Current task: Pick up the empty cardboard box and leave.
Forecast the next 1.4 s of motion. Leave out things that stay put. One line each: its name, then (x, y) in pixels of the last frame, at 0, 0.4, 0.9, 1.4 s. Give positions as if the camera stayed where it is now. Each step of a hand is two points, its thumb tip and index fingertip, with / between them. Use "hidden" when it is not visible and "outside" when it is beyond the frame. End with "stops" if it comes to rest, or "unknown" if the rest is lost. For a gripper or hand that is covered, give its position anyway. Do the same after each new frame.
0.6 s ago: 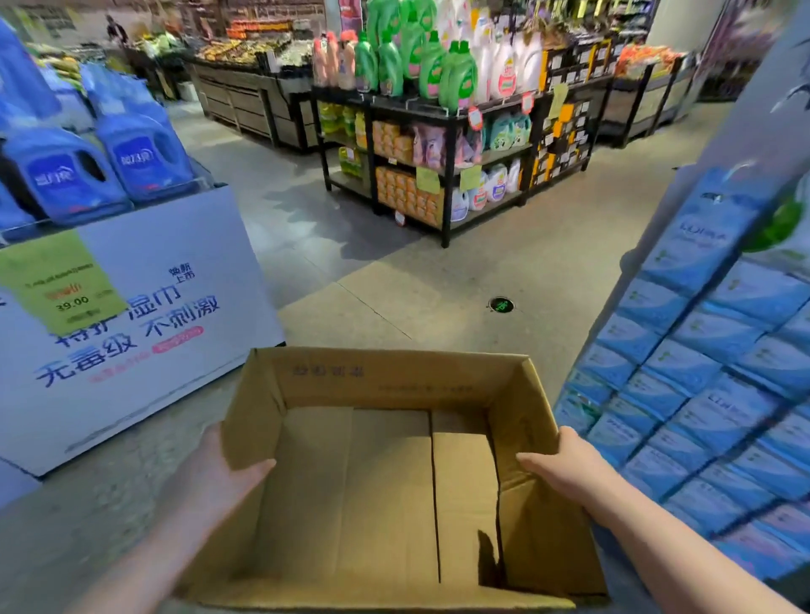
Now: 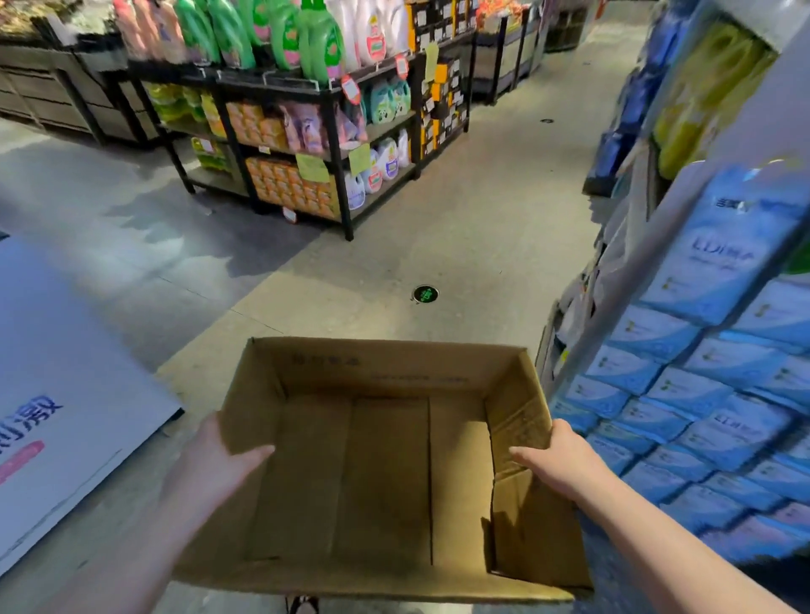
empty open cardboard box: (386, 468) (351, 385) (380, 399) (395, 450)
left hand: (279, 447)/(226, 415) (287, 345)/(265, 318) (333, 373)/(322, 350) (354, 431)/(347, 411)
right hand: (509, 441)/(542, 429) (434, 400)/(467, 400) (442, 415)/(464, 421) (443, 471)/(453, 478)

